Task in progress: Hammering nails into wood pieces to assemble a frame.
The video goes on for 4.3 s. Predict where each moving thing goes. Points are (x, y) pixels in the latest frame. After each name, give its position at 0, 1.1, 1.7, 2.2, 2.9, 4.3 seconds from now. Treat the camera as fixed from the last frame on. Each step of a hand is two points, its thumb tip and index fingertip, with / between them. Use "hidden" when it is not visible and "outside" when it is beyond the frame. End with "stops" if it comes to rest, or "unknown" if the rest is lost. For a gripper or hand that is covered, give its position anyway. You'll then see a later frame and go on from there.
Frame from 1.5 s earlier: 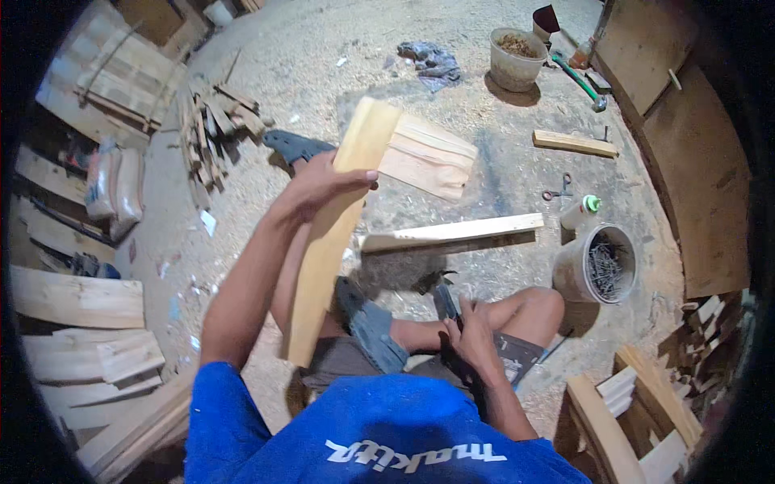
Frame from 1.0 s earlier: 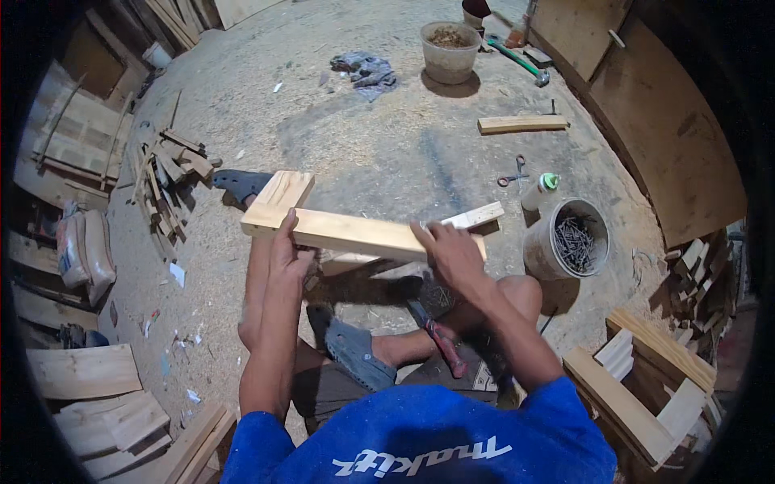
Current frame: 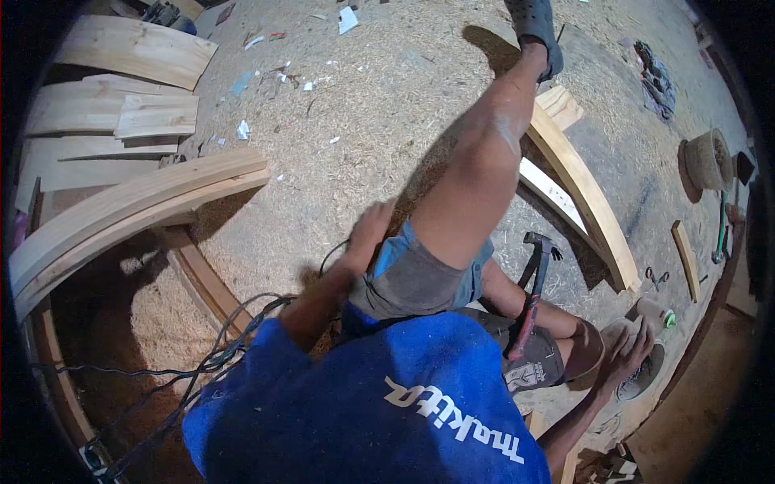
short wooden block: hidden (398, 108) (559, 242) (558, 227) (582, 264) (542, 229)
white glue bottle with green cap: (654, 312) (654, 312) (673, 293) (689, 274) (679, 328) (676, 291)
left hand: (391, 219)/(388, 201) (383, 85)/(423, 83) (570, 192)/(584, 226) (566, 262)/(569, 212) (575, 292)/(590, 248) (548, 252)/(553, 213)
right hand: (629, 331)/(645, 319) (529, 394)/(539, 401) (646, 305)/(656, 293) (677, 293)/(681, 289) (695, 371)/(696, 275) (677, 294)/(673, 292)

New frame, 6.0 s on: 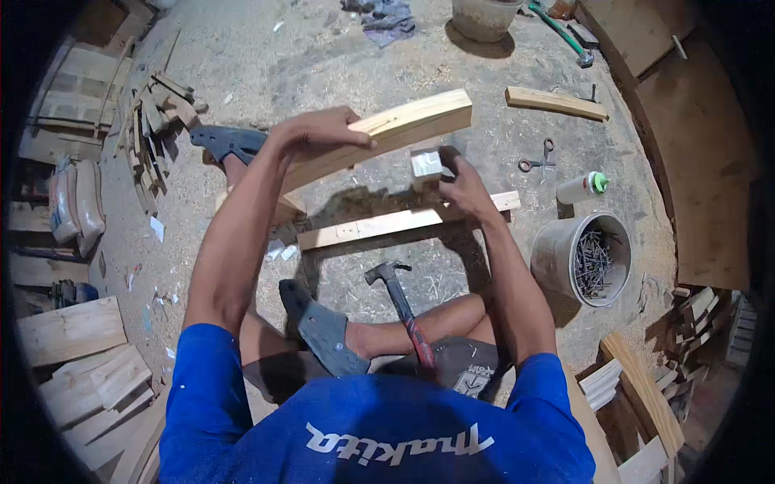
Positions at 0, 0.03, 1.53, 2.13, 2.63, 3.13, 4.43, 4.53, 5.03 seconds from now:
long wooden beam with attached end block: (345, 148) (346, 150) (359, 162) (360, 166) (359, 164) (353, 151) stops
left hand: (371, 149)/(355, 141) (369, 149)/(355, 140) (389, 162)/(394, 137) (394, 166)/(393, 140) (393, 167)/(391, 137) (389, 162)/(390, 132) (390, 163)/(387, 127) (392, 163)/(388, 128) (397, 163)/(391, 132)
right hand: (428, 185)/(435, 151) (424, 184)/(429, 153) (419, 178)/(424, 155) (418, 179)/(425, 154) (422, 179)/(426, 152) (427, 183)/(434, 154) (571, 254)/(578, 256) (571, 251)/(580, 252) (602, 263)/(600, 265)

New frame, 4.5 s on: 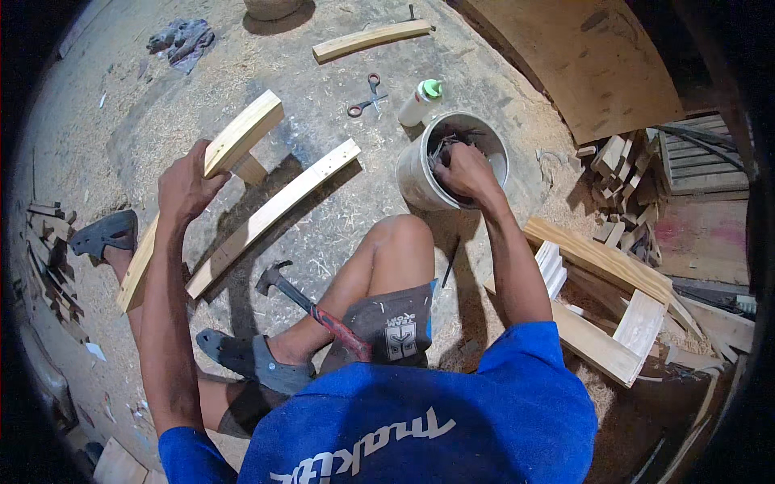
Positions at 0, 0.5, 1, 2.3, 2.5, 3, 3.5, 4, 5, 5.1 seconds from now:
long wooden beam with attached end block: (190, 188) (187, 188) (191, 190) (184, 216) (194, 199) (191, 192) (191, 192) (192, 197) stops
dark metal nail: hidden (471, 159) (484, 149) (208, 153) (216, 154) stops
dark metal nail: hidden hidden hidden hidden hidden hidden (464, 135) (333, 93) (212, 143) (211, 148)
right hand: (438, 166)/(449, 163) (476, 162)/(476, 164) (491, 145)/(486, 145) (232, 144)/(220, 140) (317, 110)/(308, 96) (454, 159)/(460, 154) (472, 155)/(470, 153) (341, 120)/(337, 80) (232, 131)/(234, 121) (265, 147)/(266, 136)

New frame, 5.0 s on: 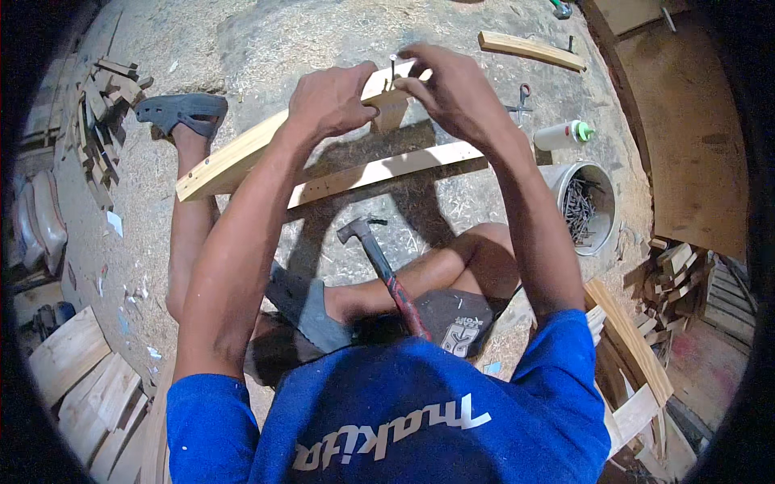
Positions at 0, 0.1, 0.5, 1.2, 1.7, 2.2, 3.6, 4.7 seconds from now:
claw hammer with red and black handle: (385, 275) (385, 275) (383, 265) (478, 106) (698, 103) (687, 84) (449, 151) (443, 166)
right hand: (410, 72)/(413, 62) (437, 105)/(441, 95) (382, 272)/(391, 258) (481, 135)/(480, 69) (589, 116)/(604, 55) (577, 122)/(585, 64) (441, 146)/(438, 124) (434, 157)/(430, 139)

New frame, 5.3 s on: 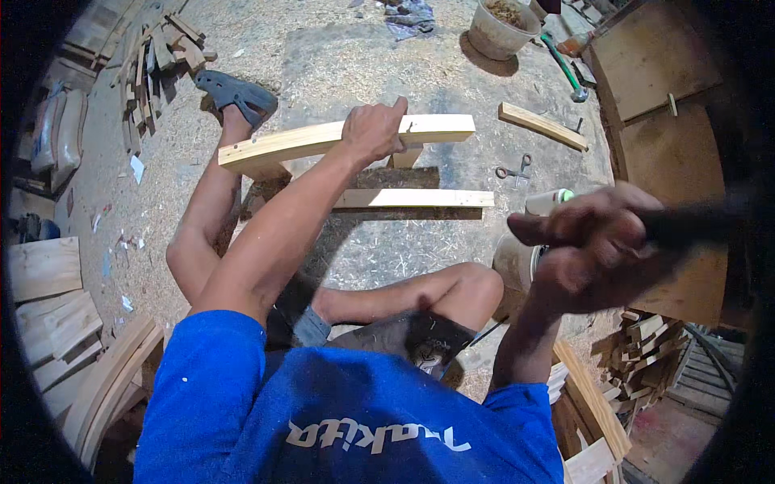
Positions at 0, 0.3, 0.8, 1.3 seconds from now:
claw hammer with red and black handle: (684, 226) (487, 151) (566, 124) (482, 221)
right hand: (572, 219)/(571, 199) (489, 176)/(500, 139) (527, 179)/(540, 147) (464, 247)/(476, 225)

